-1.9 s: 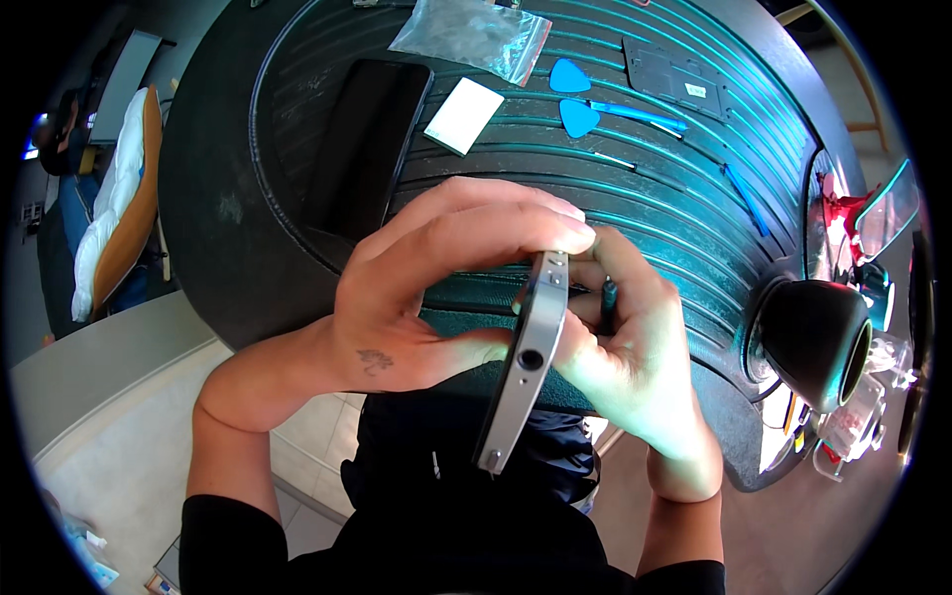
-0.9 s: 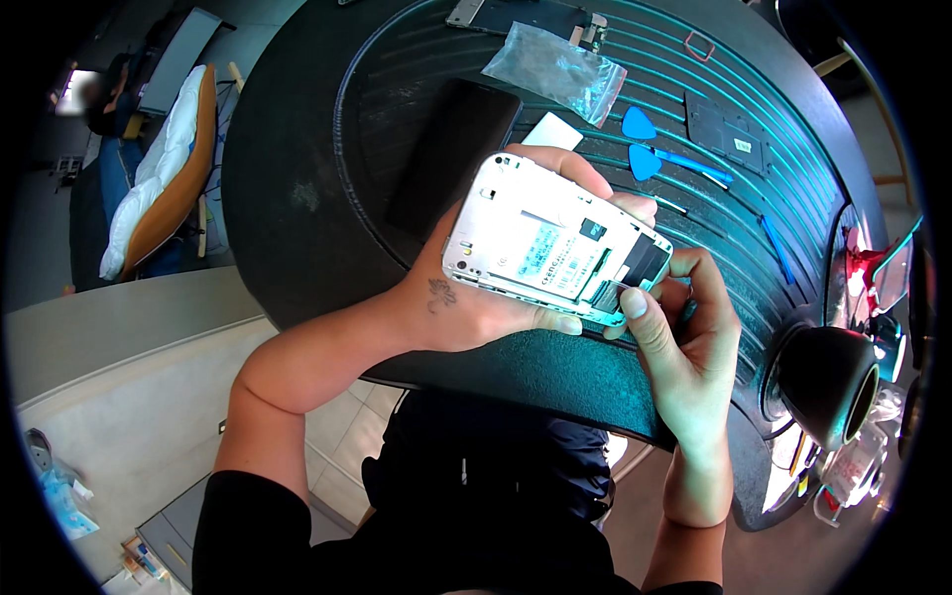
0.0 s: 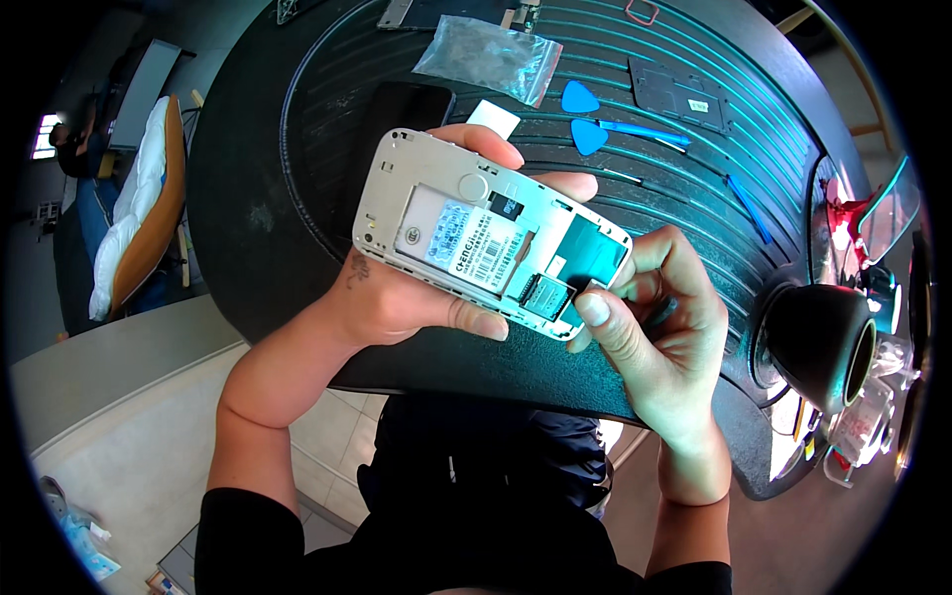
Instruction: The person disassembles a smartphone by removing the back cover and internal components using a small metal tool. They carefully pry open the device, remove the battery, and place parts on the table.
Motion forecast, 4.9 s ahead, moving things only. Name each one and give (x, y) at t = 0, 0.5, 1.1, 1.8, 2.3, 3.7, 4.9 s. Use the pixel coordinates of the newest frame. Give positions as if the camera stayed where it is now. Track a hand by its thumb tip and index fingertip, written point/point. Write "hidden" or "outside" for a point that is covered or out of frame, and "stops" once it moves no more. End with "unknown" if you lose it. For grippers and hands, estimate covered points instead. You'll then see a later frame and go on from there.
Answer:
silver smartphone with open back: (488, 234) (482, 225) (495, 250) (480, 299) (486, 277) (509, 286) (537, 263)
small black-handled screwdriver: (660, 312) (647, 297) (661, 332) (699, 294) (674, 305) (680, 286) (626, 288)
left hand: (503, 360)/(513, 147) (519, 339)/(516, 142) (466, 350)/(544, 155) (391, 376)/(560, 210) (373, 311)/(556, 194) (464, 317)/(561, 282) (572, 402)/(551, 219)
right hand: (575, 296)/(611, 287) (577, 289)/(594, 268) (581, 349)/(606, 316) (757, 250)/(665, 281) (726, 256)/(645, 298) (607, 279)/(616, 262) (545, 323)/(572, 229)

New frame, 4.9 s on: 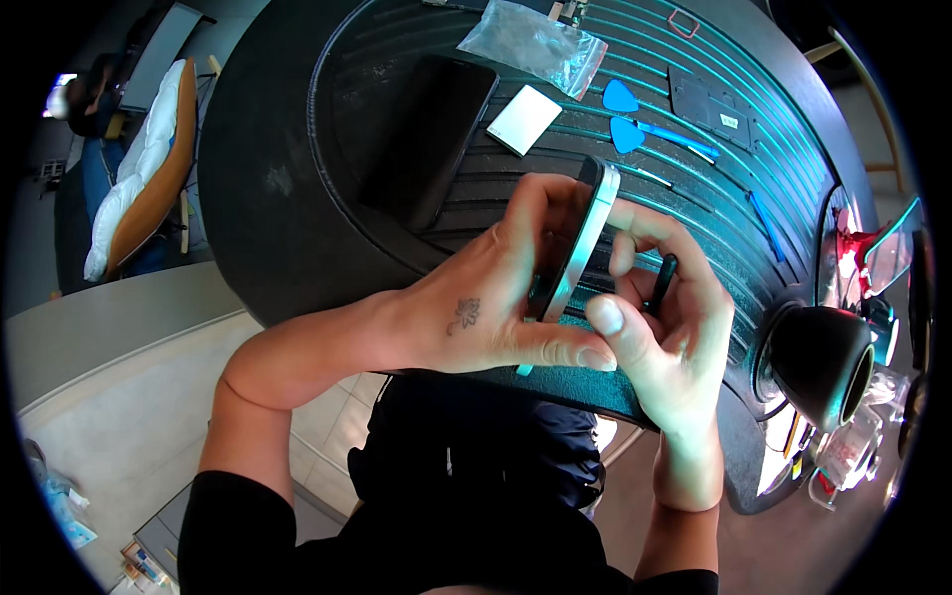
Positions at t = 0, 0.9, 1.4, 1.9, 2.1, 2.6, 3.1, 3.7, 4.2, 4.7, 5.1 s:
silver smartphone with open back: (576, 250) (589, 237) (592, 244) (592, 268) (596, 268) (603, 259) (574, 224) (422, 150) (499, 171) (550, 200) (559, 200)
white phone battery: (524, 120) (524, 120) (524, 120) (524, 120) (524, 120) (524, 120) (524, 120) (521, 122) (663, 158) (642, 223) (643, 216)
small black-handled screwdriver: (660, 284) (684, 287) (697, 299) (701, 299) (698, 302) (703, 321) (707, 294) (719, 223) (722, 170) (715, 253) (705, 269)
left hand: (604, 393)/(589, 209) (582, 379)/(591, 163) (582, 355)/(604, 170) (585, 355)/(615, 187) (584, 347)/(619, 186) (590, 330)/(623, 178) (585, 331)/(580, 147) (313, 58)/(522, 72) (428, 84)/(548, 109) (520, 155)/(560, 143) (503, 137)/(567, 137)
right hand: (581, 311)/(610, 221) (606, 312)/(626, 201) (619, 332)/(638, 208) (631, 345)/(642, 222) (626, 351)/(641, 220) (632, 341)/(649, 226) (641, 274)/(649, 225) (552, 127)/(520, 93) (660, 155)/(656, 133) (637, 236)/(656, 214) (636, 228)/(655, 205)

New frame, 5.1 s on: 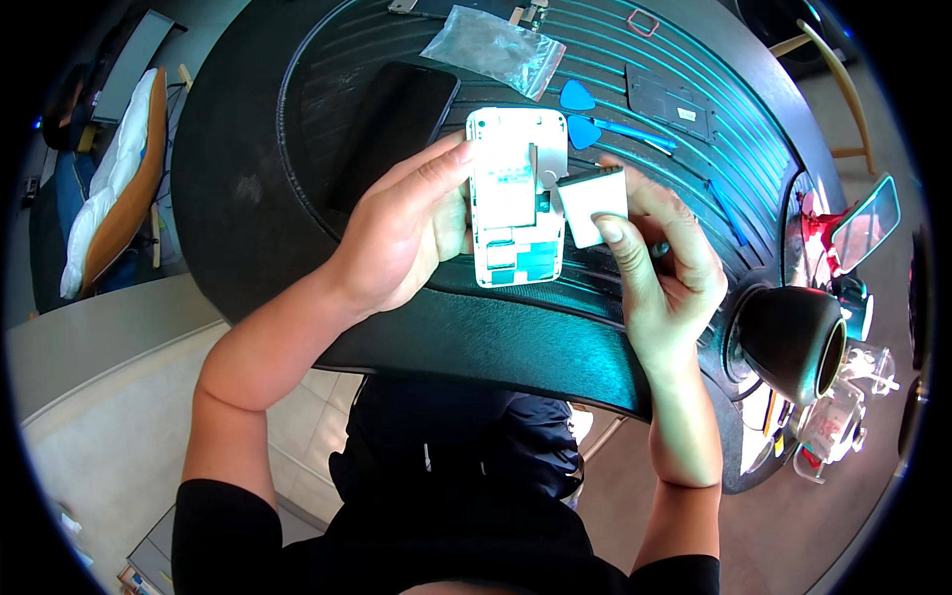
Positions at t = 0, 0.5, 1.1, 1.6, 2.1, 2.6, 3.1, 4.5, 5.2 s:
silver smartphone with open back: (516, 196) (511, 190) (528, 207) (531, 214) (526, 214) (524, 218) (524, 219) (531, 249) (529, 233)
white phone battery: (593, 205) (553, 201) (526, 219) (517, 227) (506, 226) (500, 229) (502, 229) (516, 235) (499, 229)
small black-handled screwdriver: (659, 251) (647, 246) (634, 239) (626, 255) hidden hidden hidden (614, 229) (584, 249)
left hand: (460, 140)/(522, 137) (452, 134)/(519, 136) (515, 235)/(532, 151) (527, 251)/(538, 160) (523, 234)/(538, 165) (519, 231)/(536, 172) (521, 230)/(537, 172) (529, 211)/(555, 203) (531, 229)/(547, 181)
right hand: (590, 218)/(607, 195) (549, 229)/(574, 185) (556, 223)/(570, 199) (542, 244)/(563, 194) (534, 278)/(545, 201) (525, 282)/(539, 208) (526, 275)/(545, 205) (533, 234)/(557, 152) (523, 236)/(514, 223)

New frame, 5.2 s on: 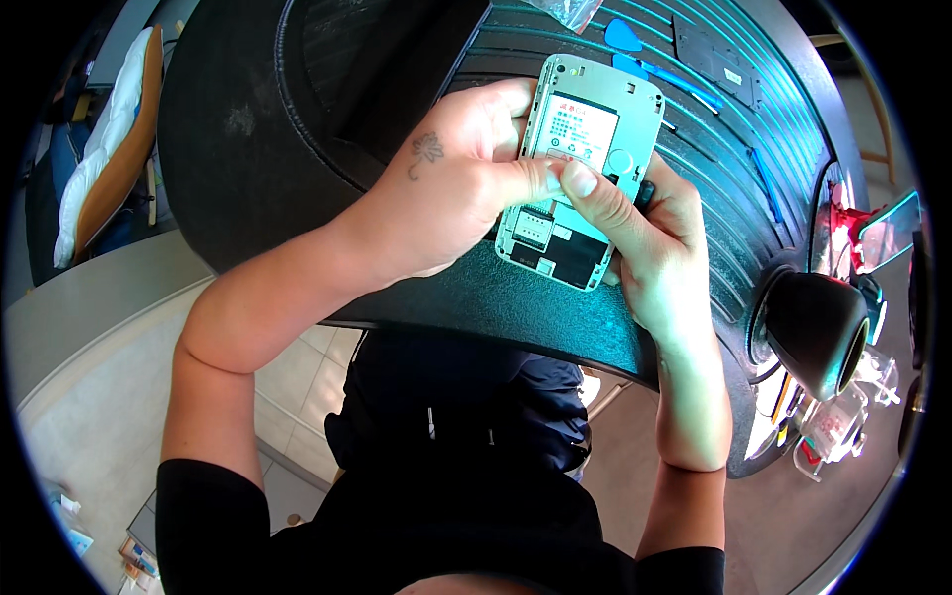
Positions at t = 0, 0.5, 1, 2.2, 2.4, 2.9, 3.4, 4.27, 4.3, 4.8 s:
silver smartphone with open back: (579, 171) (578, 176) (571, 168) (518, 110) (519, 113) (522, 119) (557, 120) (562, 165) stops
white phone battery: (574, 146) (571, 154) (563, 148) (505, 94) (507, 96) (509, 104) (543, 111) (543, 161) stops
small black-handled screwdriver: (644, 196) (632, 216) (617, 212) (656, 203) (654, 202) (644, 207) (691, 183) (822, 196) (842, 205) (830, 188)
left hand: (584, 165)/(597, 117) (578, 168)/(594, 116) (573, 165)/(592, 115) (519, 53)/(548, 48) (523, 56)/(552, 51) (530, 63)/(557, 50) (536, 108)/(538, 43) (508, 200)/(527, 83) (509, 201)/(528, 83) (497, 193)/(528, 85)
right hand: (577, 172)/(559, 158) (560, 191)/(556, 166) (551, 184)/(553, 166) (592, 169)/(579, 213) (600, 162)/(575, 215) (558, 213)/(570, 215) (635, 174)/(631, 185) (789, 137)/(776, 150) (802, 141)/(791, 149) (722, 78)/(726, 32)

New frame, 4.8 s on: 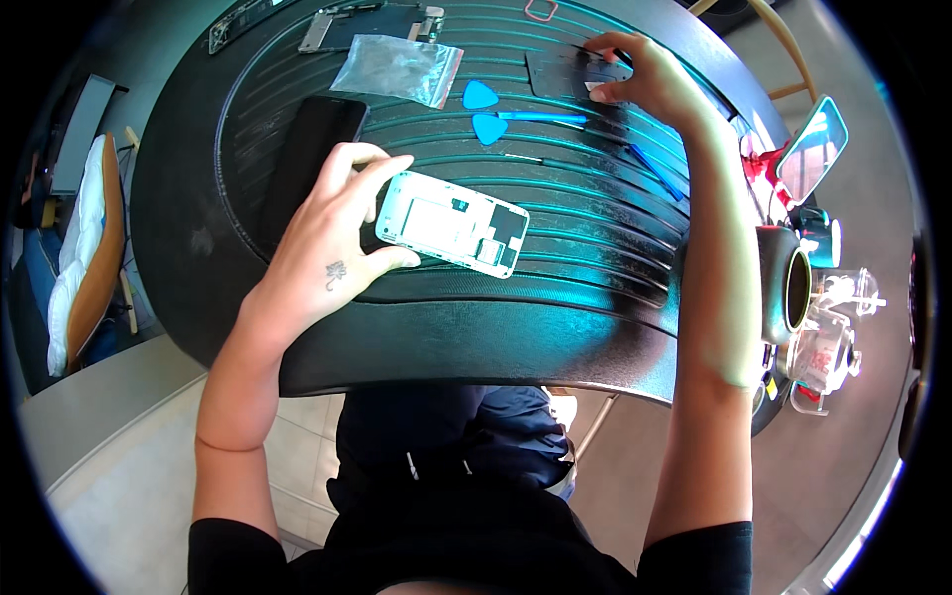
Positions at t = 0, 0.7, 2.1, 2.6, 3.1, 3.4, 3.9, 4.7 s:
dark phone back cover: (577, 76) (551, 139) (530, 166) (508, 157) (508, 157) (508, 157) (529, 161) (486, 165)
small black-handled screwdriver: (703, 150) (664, 139) (615, 155) (550, 198) (495, 238) (530, 243) (625, 180) (616, 199)
left hand: (407, 262)/(408, 170) (417, 244)/(421, 168) (420, 255)/(426, 156) (415, 250)/(427, 160) (420, 248)/(430, 159) (418, 249)/(428, 159) (413, 254)/(427, 166) (429, 266)/(436, 171)
right hand: (595, 89)/(589, 43) (599, 133)/(610, 136) (566, 153)/(571, 147) (512, 189)/(503, 178) (486, 230)/(461, 210) (509, 229)/(469, 221) (569, 183)/(589, 146) (553, 188)/(565, 174)

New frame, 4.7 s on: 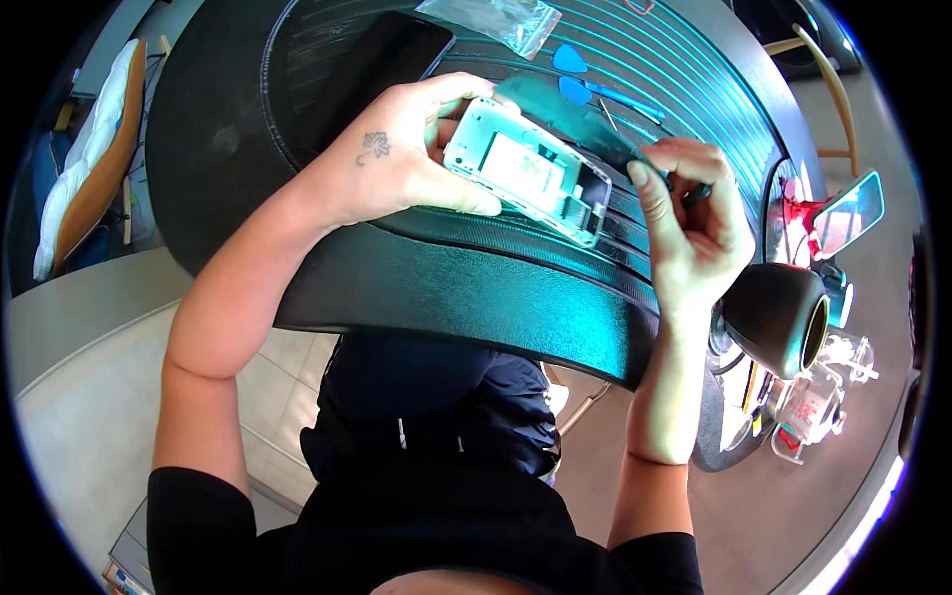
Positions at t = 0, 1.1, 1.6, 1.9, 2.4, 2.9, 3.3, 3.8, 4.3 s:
white phone battery: (521, 171) (539, 159) (534, 170) (540, 177) (542, 176) (539, 166) stops
dark phone back cover: (576, 123) (577, 111) (588, 108) (577, 114) (590, 116) (592, 118) (595, 117) (586, 121) (596, 116)
small black-handled screwdriver: (695, 195) (706, 203) (718, 209) (718, 241) (724, 242) (722, 249) (726, 255) (718, 255) (733, 248)
left hand: (488, 211)/(514, 117) (519, 195)/(518, 112) (511, 216)/(524, 109) (511, 225)/(528, 111) (513, 226)/(530, 107) (509, 213)/(525, 100) (506, 212)/(528, 102) (509, 205)/(528, 99) (505, 203)/(525, 109)
right hand: (635, 167)/(653, 156) (643, 162)/(655, 141) (654, 163)/(669, 144) (648, 174)/(674, 153) (658, 176)/(683, 152) (654, 184)/(678, 157) (657, 186)/(684, 164) (650, 186)/(674, 164) (665, 178)/(689, 158)

